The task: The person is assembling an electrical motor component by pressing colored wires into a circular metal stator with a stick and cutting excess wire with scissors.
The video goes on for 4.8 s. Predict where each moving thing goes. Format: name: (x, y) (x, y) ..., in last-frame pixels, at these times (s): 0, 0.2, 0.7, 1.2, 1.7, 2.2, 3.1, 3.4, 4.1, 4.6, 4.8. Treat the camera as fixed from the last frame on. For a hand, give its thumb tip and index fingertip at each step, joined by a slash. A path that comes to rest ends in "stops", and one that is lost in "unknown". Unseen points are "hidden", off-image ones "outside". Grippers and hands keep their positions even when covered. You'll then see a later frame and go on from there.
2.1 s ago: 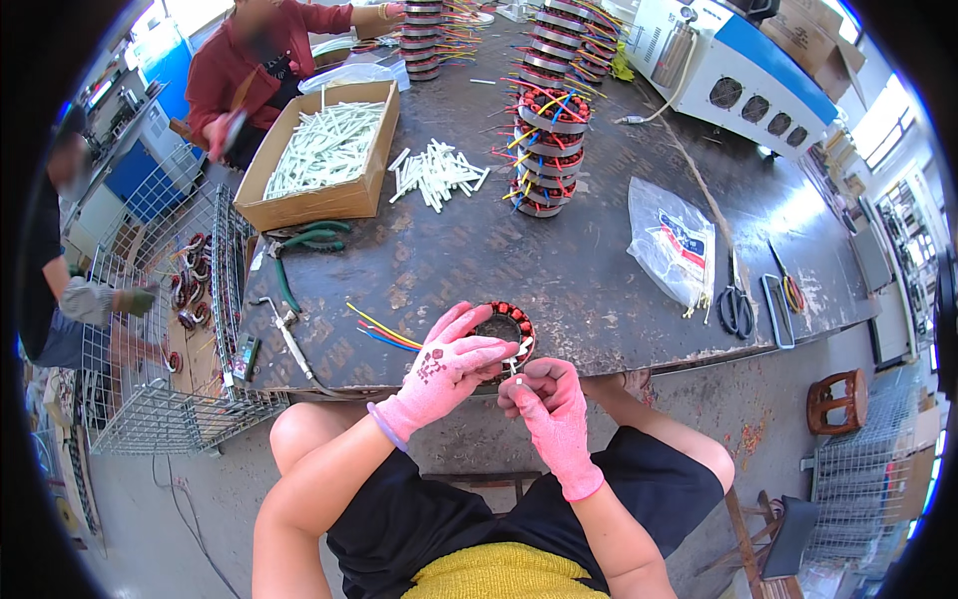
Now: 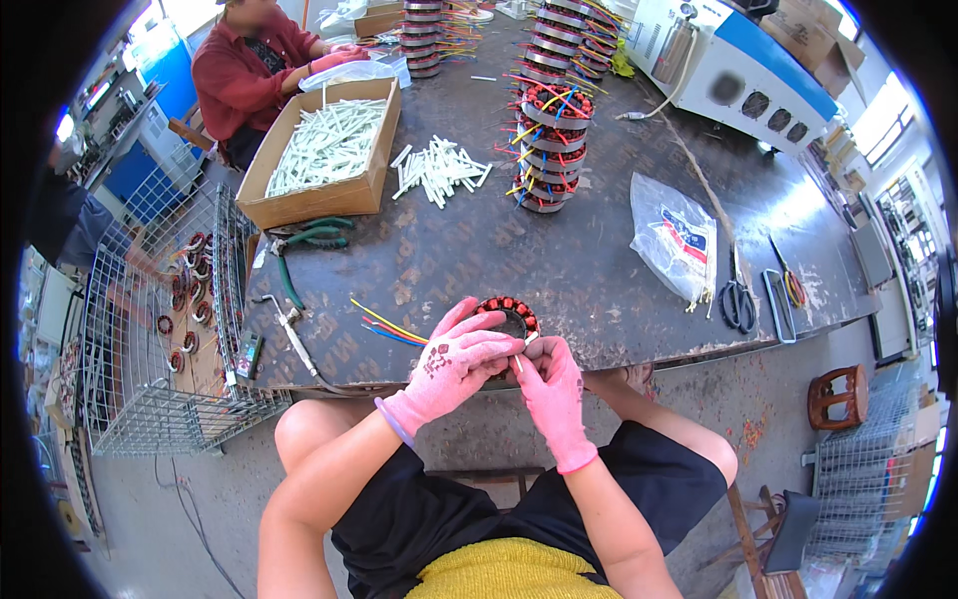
white cable tie: (519, 361) (521, 362) (524, 365) (527, 369) (509, 294) (509, 329) (544, 330) (556, 330) stops
right hand: (516, 358)/(525, 344) (513, 363)/(513, 340) (518, 356)/(517, 345) (520, 357)/(518, 342) (505, 307)/(499, 309) (708, 320)/(710, 312) (562, 471)/(562, 459) (556, 474)/(556, 474) (541, 482)/(547, 465) stops

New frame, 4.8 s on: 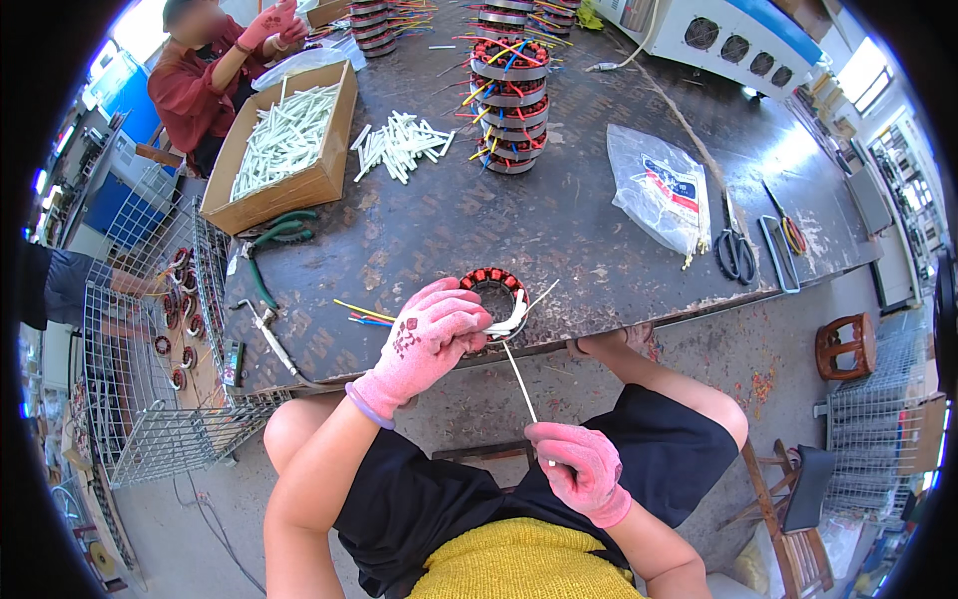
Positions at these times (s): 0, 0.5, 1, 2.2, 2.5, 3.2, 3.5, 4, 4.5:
white cable tie: (539, 298) (539, 299) (539, 303) (544, 304) (545, 301) (542, 289) (548, 309) (500, 292) (487, 378)
white cable tie: (522, 385) (516, 380) (501, 338) (510, 343) (510, 346) (520, 364) (507, 354) (500, 361) hidden
left hand: (479, 338)/(485, 322) (478, 338)/(482, 323) (481, 338)/(492, 312) (491, 344)/(511, 323) (500, 341)/(506, 319) (499, 343)/(511, 313) (493, 349)/(504, 321) (483, 357)/(499, 324) (484, 354)/(494, 326)
right hand: (535, 462)/(538, 446) (531, 449)/(531, 435) (515, 371)/(510, 349) (505, 334)/(499, 351) (515, 340)/(521, 329) (510, 344)/(502, 323) (516, 361)/(517, 362) (627, 259)/(621, 248) (689, 268)/(690, 260)

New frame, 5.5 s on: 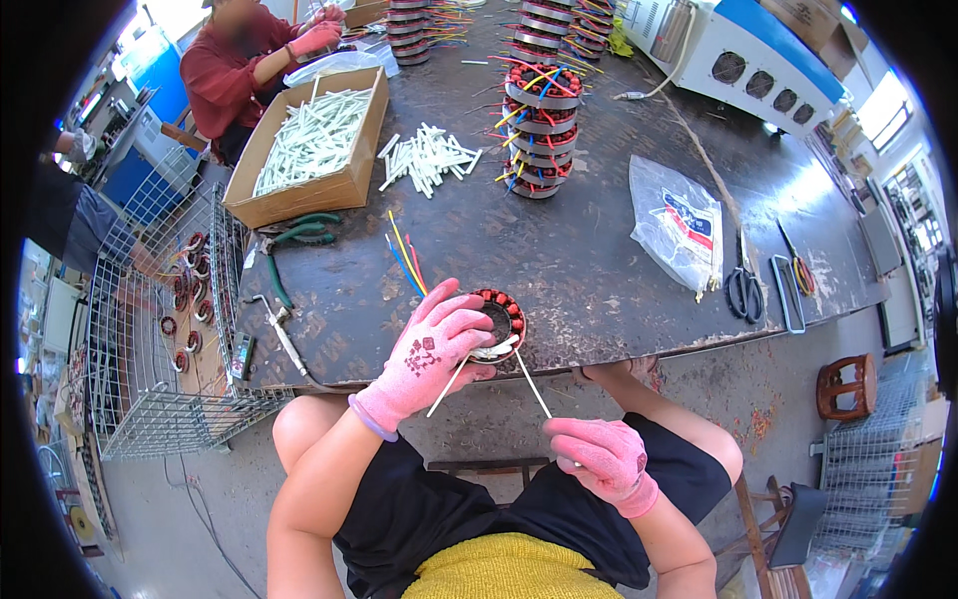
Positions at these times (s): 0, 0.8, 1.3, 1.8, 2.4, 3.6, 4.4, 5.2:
copper-wound stator with white sleeves and colored leads: (489, 325) (491, 324) (490, 325) (492, 323) (488, 324) (504, 311) (508, 316) (506, 319)
white cable tie: (446, 389) (446, 388) (448, 388) (448, 387) (448, 392) (500, 358) (486, 380) (494, 403)
white cable tie: (534, 388) (520, 382) (506, 356) (532, 371) (519, 353) (540, 312) (534, 334) (511, 273)
left hand: (486, 374)/(493, 342) (486, 375)/(489, 343) (491, 377)/(488, 339) (497, 370)/(507, 327) (495, 371)/(511, 334) (525, 345)/(512, 338) (518, 368)/(507, 345) (528, 366)/(517, 346)
right hand: (554, 461)/(555, 441) (535, 449)/(532, 425) (531, 399)/(511, 382) (515, 374)/(509, 354) (526, 363)/(509, 374) (543, 326)/(541, 326) (532, 341)/(531, 333) (514, 299)/(508, 302)

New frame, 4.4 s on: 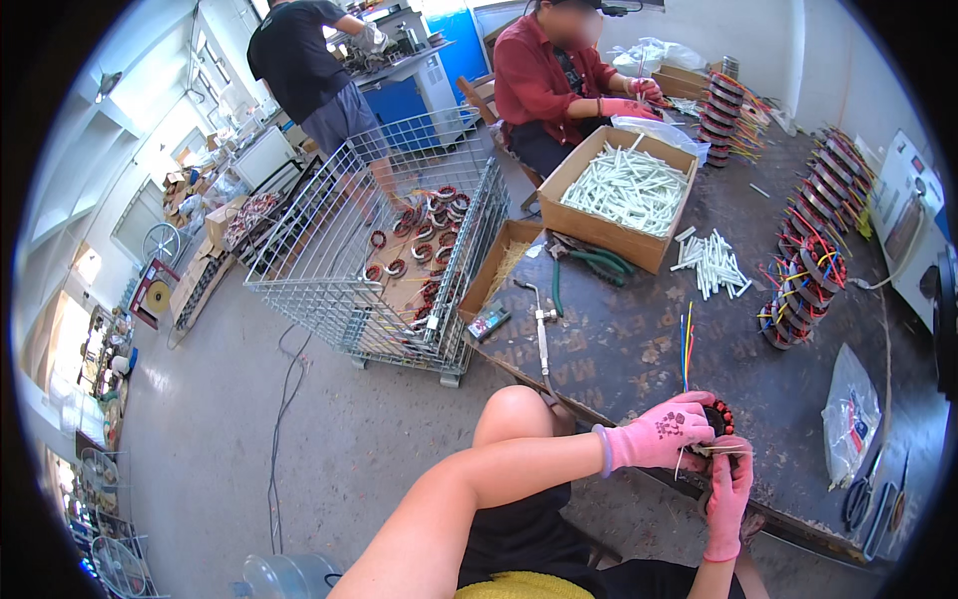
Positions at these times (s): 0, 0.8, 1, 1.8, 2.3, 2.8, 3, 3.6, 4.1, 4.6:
copper-wound stator with white sleeves and colored leads: (709, 425) (702, 425) (686, 420) (671, 404) stops
white cable tie: (678, 463) (674, 483) (657, 463) (639, 381) (641, 379) (641, 379) (641, 379) (641, 379) (641, 379) (615, 366)
white cable tie: hidden hidden hidden (666, 423) (606, 415) (605, 413) (605, 409) (610, 392) (605, 388) (603, 361)
white cable tie: (723, 449) (733, 395) (717, 424) (666, 431) (633, 434) (636, 431) (638, 430) (613, 389) (611, 384) (603, 364)
large black-handled scissors: (862, 496) (862, 496) (862, 496) (850, 529) (684, 511) (683, 501) (678, 499) (666, 498) (658, 485) (639, 483)
left hand: (692, 469)/(699, 446) (701, 470)/(706, 451) (683, 462)/(694, 443) (667, 437)/(668, 416) (627, 426)/(635, 425) (630, 425)/(637, 427) (630, 420)/(637, 423) (633, 401)/(638, 407) (629, 397)/(634, 407) (629, 363)/(638, 381)
right hand: (718, 453)/(721, 447) (725, 415)/(718, 415) (775, 434)/(775, 421) (813, 535)/(825, 515) (676, 521)/(644, 542) (669, 516)/(648, 527) (656, 525)/(645, 521) (665, 505)/(627, 528) (646, 495)/(627, 513) (641, 489)/(599, 505)

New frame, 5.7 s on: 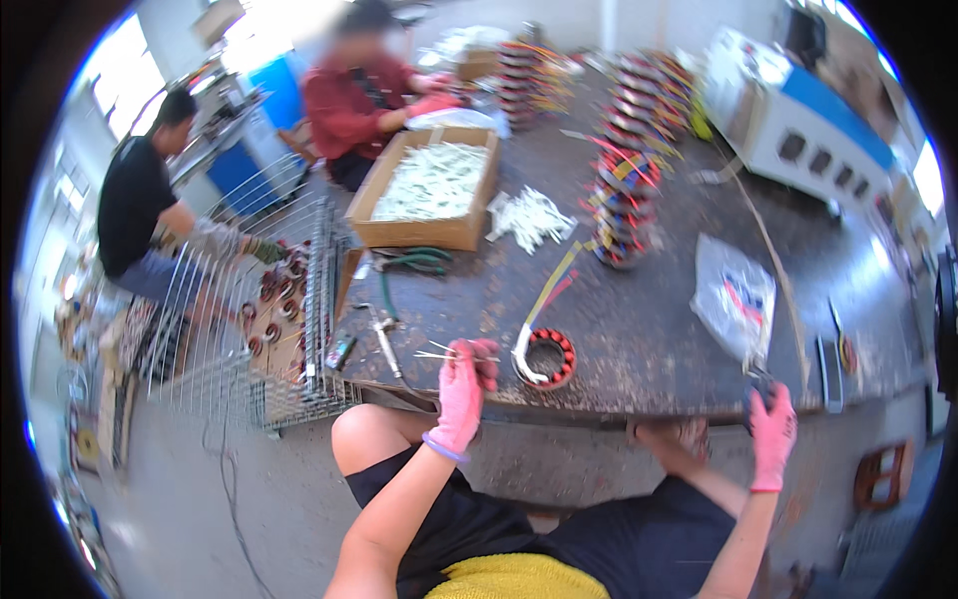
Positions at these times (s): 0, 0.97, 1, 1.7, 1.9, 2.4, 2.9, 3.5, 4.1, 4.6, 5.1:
copper-wound stator with white sleeves and colored leads: (545, 359) (578, 348) (584, 347) (319, 300) (300, 327) hidden hidden hidden hidden hidden hidden
large black-handled scissors: (759, 383) (800, 372) stops
copper-wound stator with red, yellow and blue leads: (627, 169) (627, 169) (627, 169) (627, 169) (627, 169) (627, 169) (639, 184) (655, 162) (569, 352) stops
left hand: (459, 339)/(482, 354) (559, 391)/(577, 355) (565, 398)/(586, 367) (323, 312)/(316, 304) (301, 328)/(288, 325) (443, 278)/(407, 223) (550, 331)/(528, 273) (525, 282)/(491, 238) (461, 262)/(434, 234) (522, 299)/(498, 258) (562, 359)/(563, 351)
right hand: (756, 394)/(766, 389) (638, 361)/(636, 346) (625, 360)/(623, 344) (574, 366)/(569, 352) (550, 371)/(556, 365) (659, 249)/(662, 230) (652, 176)/(668, 198) (679, 163)/(682, 169) (582, 340)/(607, 337) (549, 362)/(584, 360) (582, 349)/(577, 347)

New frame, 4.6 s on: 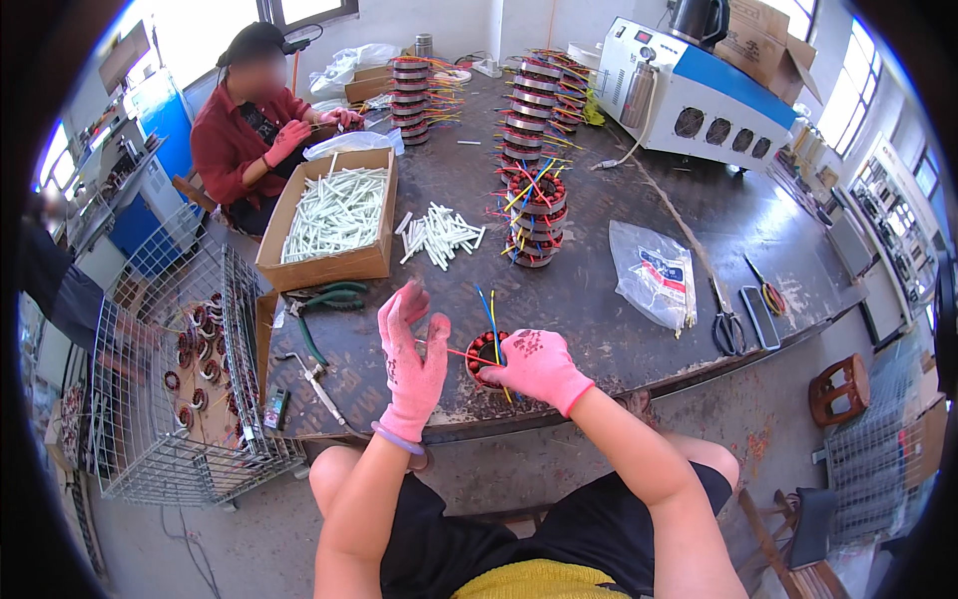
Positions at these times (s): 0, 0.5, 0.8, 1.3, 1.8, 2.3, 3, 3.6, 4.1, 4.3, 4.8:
copper-wound stator with red, yellow and blue leads: (494, 359) (495, 360) (492, 361) (495, 366) (491, 367) (471, 367) (499, 370) (527, 367) (513, 373) (504, 371) (497, 364)
left hand: (441, 322)/(410, 285) (495, 371)/(494, 363) (516, 399)/(503, 387) (504, 390)/(501, 380) (519, 399)/(504, 386) (494, 401)/(487, 379) (518, 392)/(512, 378) (528, 381)/(532, 367) (518, 369)/(524, 355) (516, 367)/(515, 350) (528, 376)/(525, 366)
right hand: (481, 377)/(514, 366) (512, 356)/(505, 356) (514, 354)/(510, 348) (521, 362)/(516, 350) (525, 360)/(524, 355) (511, 372)/(499, 345) (545, 371)/(535, 361) (522, 371)/(523, 339) (531, 353)/(524, 345) (525, 342)/(518, 333) (521, 371)/(506, 339)

